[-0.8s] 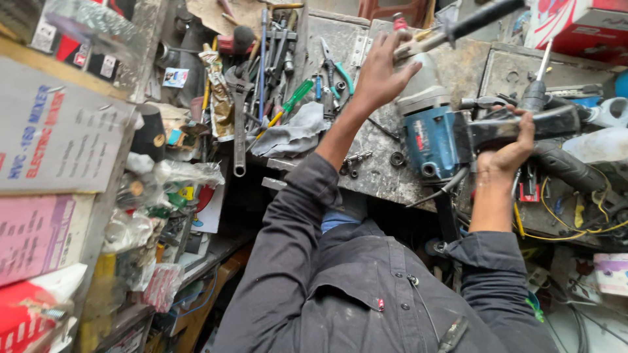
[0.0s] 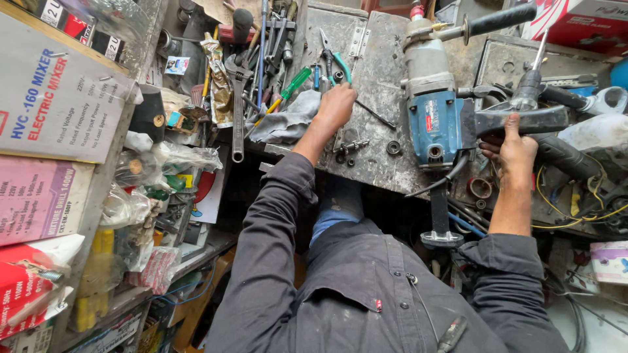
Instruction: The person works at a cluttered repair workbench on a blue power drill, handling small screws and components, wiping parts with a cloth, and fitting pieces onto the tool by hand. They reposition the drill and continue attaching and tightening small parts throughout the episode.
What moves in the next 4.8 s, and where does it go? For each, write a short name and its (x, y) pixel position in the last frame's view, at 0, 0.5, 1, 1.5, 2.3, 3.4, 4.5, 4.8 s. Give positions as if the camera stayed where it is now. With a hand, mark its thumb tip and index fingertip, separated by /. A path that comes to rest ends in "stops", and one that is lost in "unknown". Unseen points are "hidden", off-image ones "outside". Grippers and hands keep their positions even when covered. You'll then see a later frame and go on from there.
small carbon brush with spring: hidden hidden hidden (433, 137) (444, 137) (451, 157) hidden hidden
left hand: (349, 100)/(353, 100) (352, 106)/(355, 107) (388, 117)/(389, 113) (427, 131)/(425, 123) (437, 141)/(442, 143) (435, 120)/(433, 117) (438, 129)/(436, 127) (438, 129)/(436, 126)
right hand: (516, 104)/(495, 122) (509, 133)/(500, 142) (489, 148)/(484, 151) (430, 146)/(439, 136) (445, 141)/(449, 134) (454, 156)/(460, 151) (449, 164)/(454, 159) (450, 163)/(455, 157)

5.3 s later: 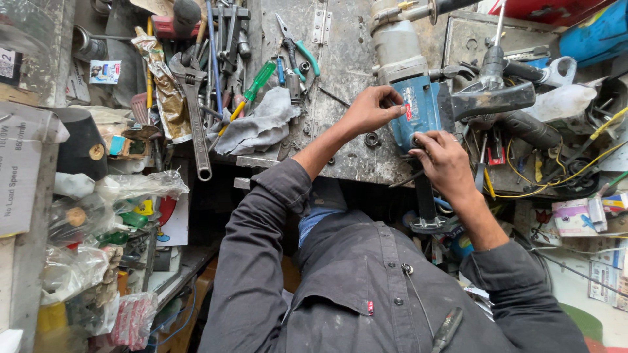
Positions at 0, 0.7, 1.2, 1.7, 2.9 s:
left hand: (403, 110)/(399, 106) (400, 114)/(397, 109) (388, 125)/(400, 113) (404, 122)/(406, 122) (414, 125)/(416, 134)
right hand: (416, 150)/(417, 134) (413, 141)/(425, 128) (412, 142)/(421, 133) (418, 136)/(421, 121) (422, 139)/(422, 134)

